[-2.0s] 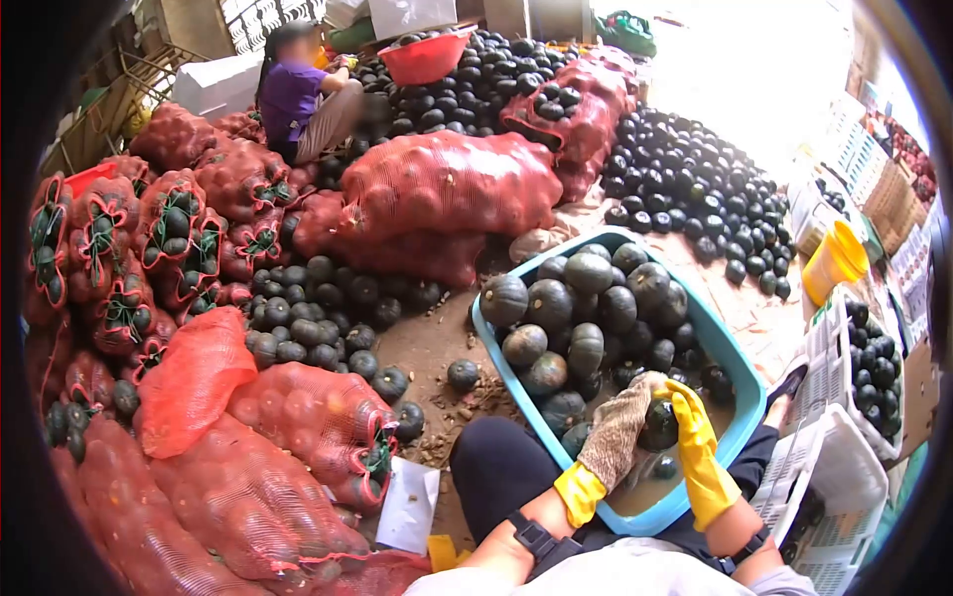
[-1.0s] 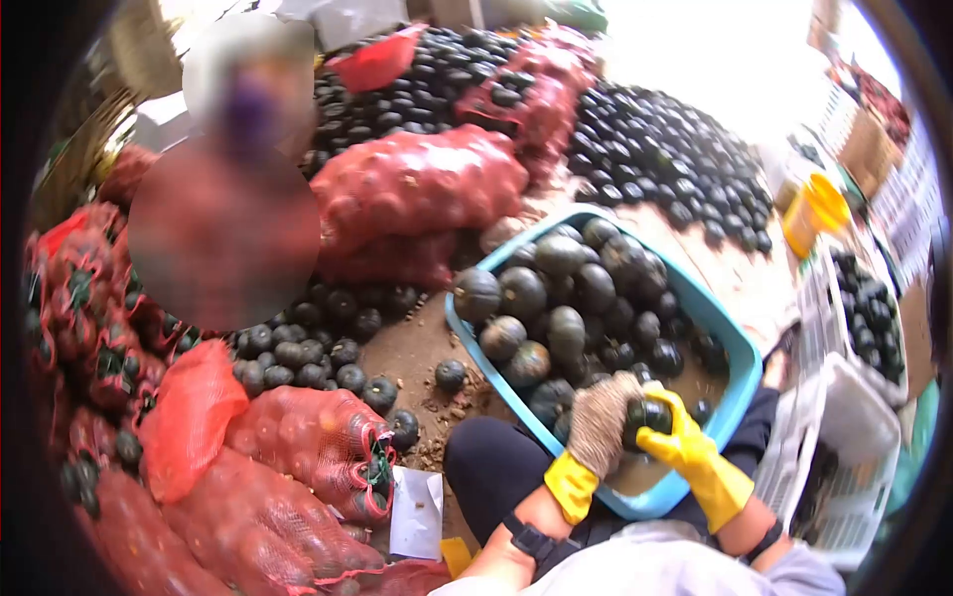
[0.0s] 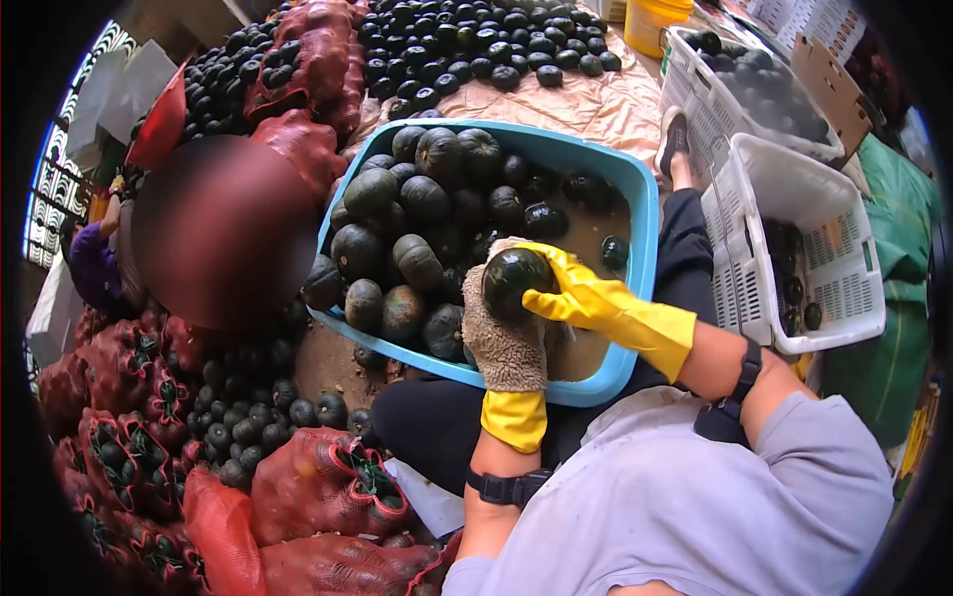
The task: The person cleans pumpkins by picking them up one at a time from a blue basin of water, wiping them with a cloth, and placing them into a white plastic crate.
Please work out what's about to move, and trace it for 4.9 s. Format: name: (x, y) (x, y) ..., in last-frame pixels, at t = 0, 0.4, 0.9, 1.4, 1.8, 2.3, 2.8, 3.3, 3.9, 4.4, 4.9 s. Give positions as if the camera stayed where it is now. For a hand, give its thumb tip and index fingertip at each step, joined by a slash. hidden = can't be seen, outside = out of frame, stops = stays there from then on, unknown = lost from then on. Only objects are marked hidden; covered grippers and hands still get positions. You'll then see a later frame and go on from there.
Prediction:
beige fuzzy cloth: (500, 331) (493, 325) (481, 332) (485, 329) (503, 312) (501, 305) (531, 318) (508, 316) (489, 326) (485, 330) (503, 318)
dark green pumpkin: (517, 285) (517, 280) (513, 305) (798, 146) (819, 210) hidden hidden hidden hidden hidden hidden
dark green pumpkin: hidden hidden hidden (575, 256) (566, 272) (540, 292) (553, 231) (536, 293) (528, 299) (521, 300) (526, 269)
left hand: (535, 286)/(513, 266) (515, 274)/(515, 268) (490, 277)/(500, 276) (463, 279)/(478, 277) (534, 278)/(520, 269) (546, 275)/(528, 248) (573, 294)/(545, 255) (564, 281)/(538, 246) (545, 291)/(511, 263) (519, 281)/(509, 270) (532, 278)/(504, 248)
right hand: (523, 307)/(507, 257) (523, 322)/(510, 255) (535, 348)/(520, 281) (720, 180)/(718, 155) (551, 290)/(548, 251) (530, 290)/(525, 253) (526, 252)/(537, 215) (528, 312)/(509, 269) (532, 311)/(519, 257) (527, 305)/(518, 262) (518, 281)/(532, 231)

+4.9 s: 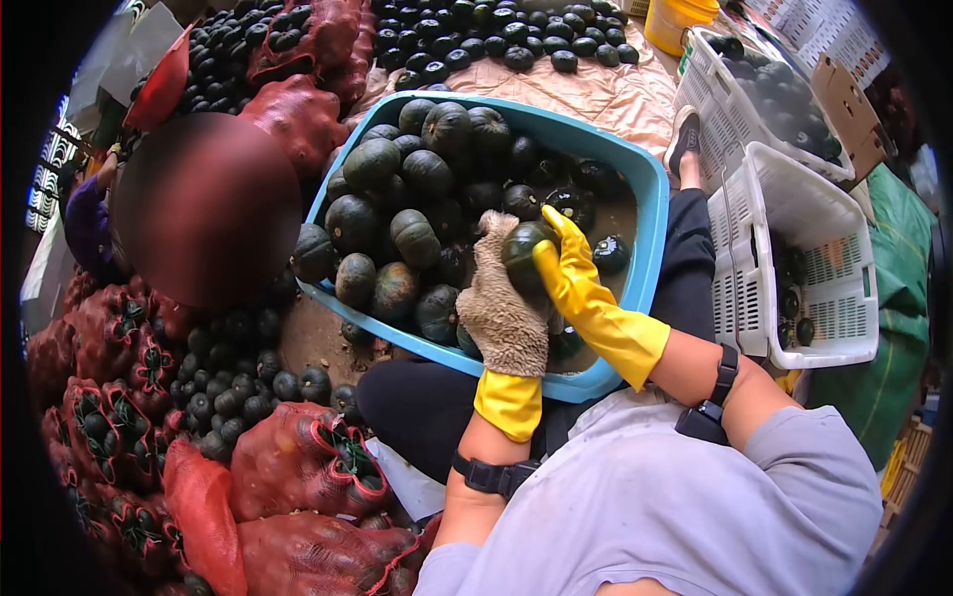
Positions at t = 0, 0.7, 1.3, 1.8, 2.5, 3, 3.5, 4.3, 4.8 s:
beige fuzzy cloth: (502, 305) (526, 289) (524, 295) (542, 276) (508, 306) (497, 324) (478, 333) (498, 334) (505, 310)
dark green pumpkin: (530, 256) (852, 205) hidden hidden hidden hidden hidden hidden hidden
dark green pumpkin: (609, 253) (609, 253) (609, 253) (609, 253) (594, 265) (515, 242) (516, 296) (525, 268) (550, 266)
left hand: (535, 266)/(509, 232) (583, 263)/(583, 237) (576, 281)/(563, 249) (592, 327)/(571, 294) (555, 279)/(525, 238) (544, 274)/(503, 233) (549, 300)/(482, 220) (554, 290)/(541, 249) (549, 292)/(541, 262)
right hand: (520, 267)/(538, 217) (791, 204)/(766, 175) (534, 233)/(539, 198) (519, 370)/(506, 357) (595, 284)/(579, 261) (505, 256)/(510, 217) (520, 265)/(515, 238) (520, 269)/(519, 236) (533, 288)/(529, 245)

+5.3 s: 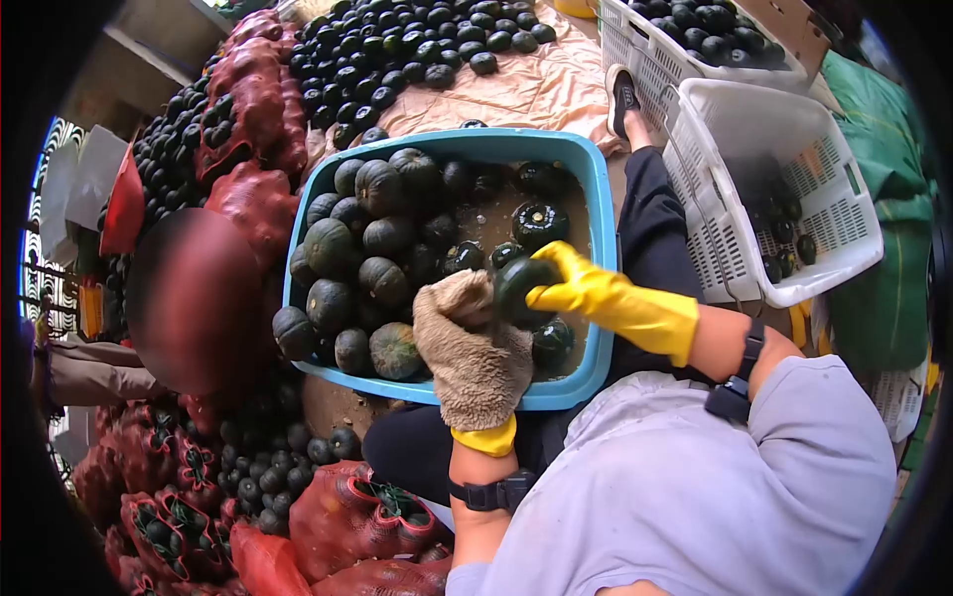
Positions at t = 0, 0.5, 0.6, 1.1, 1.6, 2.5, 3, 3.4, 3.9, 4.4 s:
beige fuzzy cloth: (469, 350) (466, 349) (464, 348) (467, 346) (473, 347) (449, 362) (455, 364) (452, 357) (469, 347) (465, 340)
dark green pumpkin: (524, 292) (809, 126) hidden hidden hidden hidden hidden hidden hidden hidden
dark green pumpkin: hidden hidden (500, 256) (458, 271) (466, 271) (463, 317) (445, 301) (578, 196) hidden hidden
dark green pumpkin: hidden hidden hidden hidden hidden (535, 286) (535, 286) (535, 286) (546, 279) (499, 280)
left hand: (499, 319)/(485, 302) (477, 311)/(473, 300) (467, 305)/(465, 297) (491, 292)/(471, 272) (492, 279)/(475, 247) (428, 290)/(450, 275) (499, 300)/(461, 276) (474, 299)/(447, 291) (461, 294)/(449, 277) (466, 292)/(450, 274)
right hand: (530, 289)/(534, 250) (507, 267)/(498, 235) (492, 280)/(480, 246) (443, 286)/(432, 242) (452, 287)/(453, 242) (447, 290)/(438, 270) (440, 302)/(432, 265) (615, 197)/(582, 180) (549, 301)/(532, 266) (510, 270)/(497, 248)

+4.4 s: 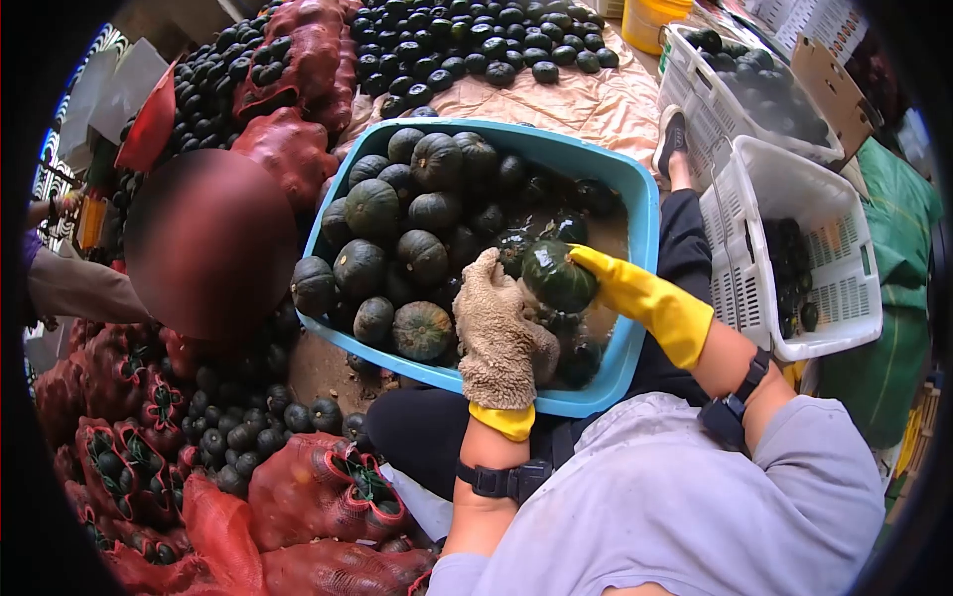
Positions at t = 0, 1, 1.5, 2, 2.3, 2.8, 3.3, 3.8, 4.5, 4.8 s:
beige fuzzy cloth: (497, 331) (474, 346) (487, 344) (500, 349) (490, 352) (489, 340) (488, 334) (497, 333) (492, 332) (482, 337)
dark green pumpkin: (558, 276) (489, 311) (517, 299) (530, 292) (520, 302) (500, 290) hidden hidden hidden hidden
dark green pumpkin: hidden (559, 239) (559, 239) (559, 239) (559, 239) (559, 239) (559, 239) (539, 248) (511, 236) (504, 285)
left hand: (509, 283)/(496, 262) (545, 312)/(514, 272) (562, 319)/(533, 270) (562, 310)/(522, 260) (567, 299)/(526, 243) (548, 309)/(501, 257) (525, 299)/(496, 268) (488, 266)/(488, 266) (540, 288)/(505, 252) (540, 306)/(505, 262)
right hand: (562, 270)/(547, 247) (497, 307)/(486, 278) (529, 287)/(519, 274) (535, 293)/(528, 263) (519, 318)/(512, 251) (495, 304)/(503, 263) (536, 85)/(501, 82) (532, 271)/(531, 243) (505, 274)/(513, 222) (502, 292)/(496, 250)

